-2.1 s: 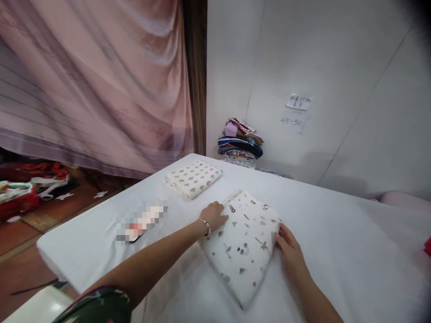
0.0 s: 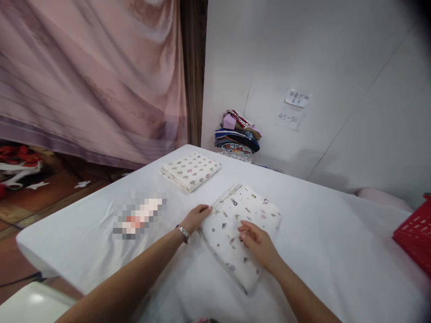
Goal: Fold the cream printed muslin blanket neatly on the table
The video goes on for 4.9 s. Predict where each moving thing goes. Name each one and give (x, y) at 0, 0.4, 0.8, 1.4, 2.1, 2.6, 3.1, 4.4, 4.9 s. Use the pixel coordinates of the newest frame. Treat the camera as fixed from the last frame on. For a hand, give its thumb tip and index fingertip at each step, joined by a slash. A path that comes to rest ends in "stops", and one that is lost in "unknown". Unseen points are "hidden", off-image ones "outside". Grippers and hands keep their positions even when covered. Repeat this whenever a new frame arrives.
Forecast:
cream muslin blanket with small plant and animal prints: (240, 231) (246, 229) (242, 233) (266, 247) (286, 171) (265, 209) (259, 207) (271, 254) (262, 247)
left hand: (214, 207)/(212, 210) (218, 202)/(227, 210) (221, 213)/(226, 214) (201, 211)/(207, 207) (230, 155)/(232, 152) (215, 198)/(213, 193) (227, 201)/(227, 195) (223, 275)/(230, 271) (223, 198)/(219, 194)
right hand: (242, 234)/(240, 223) (221, 239)/(234, 211) (248, 225)/(247, 212) (341, 283)/(330, 270) (352, 203)/(360, 195) (327, 235)/(329, 228) (279, 190)/(276, 186) unknown

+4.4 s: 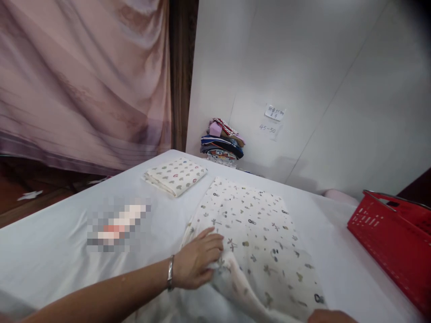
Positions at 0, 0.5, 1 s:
left hand: (212, 272)/(219, 268) (210, 201)/(206, 198) (244, 221)/(244, 217)

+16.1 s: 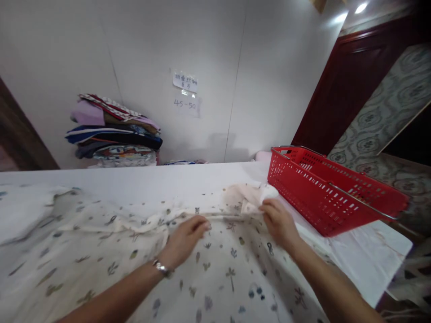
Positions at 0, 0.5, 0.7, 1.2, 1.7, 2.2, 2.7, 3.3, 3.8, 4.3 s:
cream muslin blanket with small plant and animal prints: (192, 269) outside outside outside outside outside outside (172, 283) (174, 271) (168, 279)
left hand: (207, 223)/(207, 227) (232, 282)/(236, 265) (229, 312)/(235, 273) (231, 292)/(231, 281) (233, 281)/(238, 274) (231, 279)/(234, 277) (236, 262)/(237, 265) (208, 205)/(211, 199) (201, 200)/(200, 201) (196, 200)/(196, 195)
right hand: (264, 214)/(256, 210) (239, 264)/(236, 249) (224, 281)/(219, 256) (308, 199)/(305, 204) (242, 287)/(240, 291) (243, 315)/(228, 290) (283, 248)/(284, 256) (321, 172)/(319, 174) (332, 174)/(331, 174) (353, 170)/(351, 170)

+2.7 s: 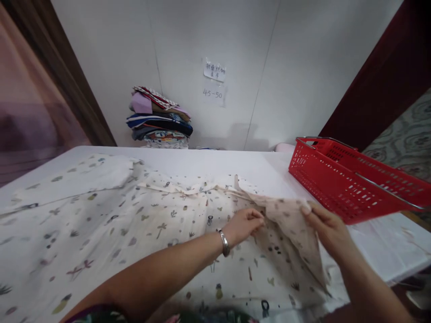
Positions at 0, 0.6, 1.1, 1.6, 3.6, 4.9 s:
cream muslin blanket with small plant and animal prints: (172, 235) (212, 229) (212, 222) (210, 224) (225, 217) (220, 221)
left hand: (262, 218)/(262, 221) (235, 182)/(237, 178) (229, 177)/(228, 178) (228, 175)/(227, 172) (213, 171)/(212, 171) (222, 230)/(221, 216)
right hand: (302, 210)/(302, 218) (347, 158)/(344, 162) (358, 161)/(357, 162) (382, 159)/(380, 159) (280, 175)/(287, 169) (351, 237)/(346, 229)

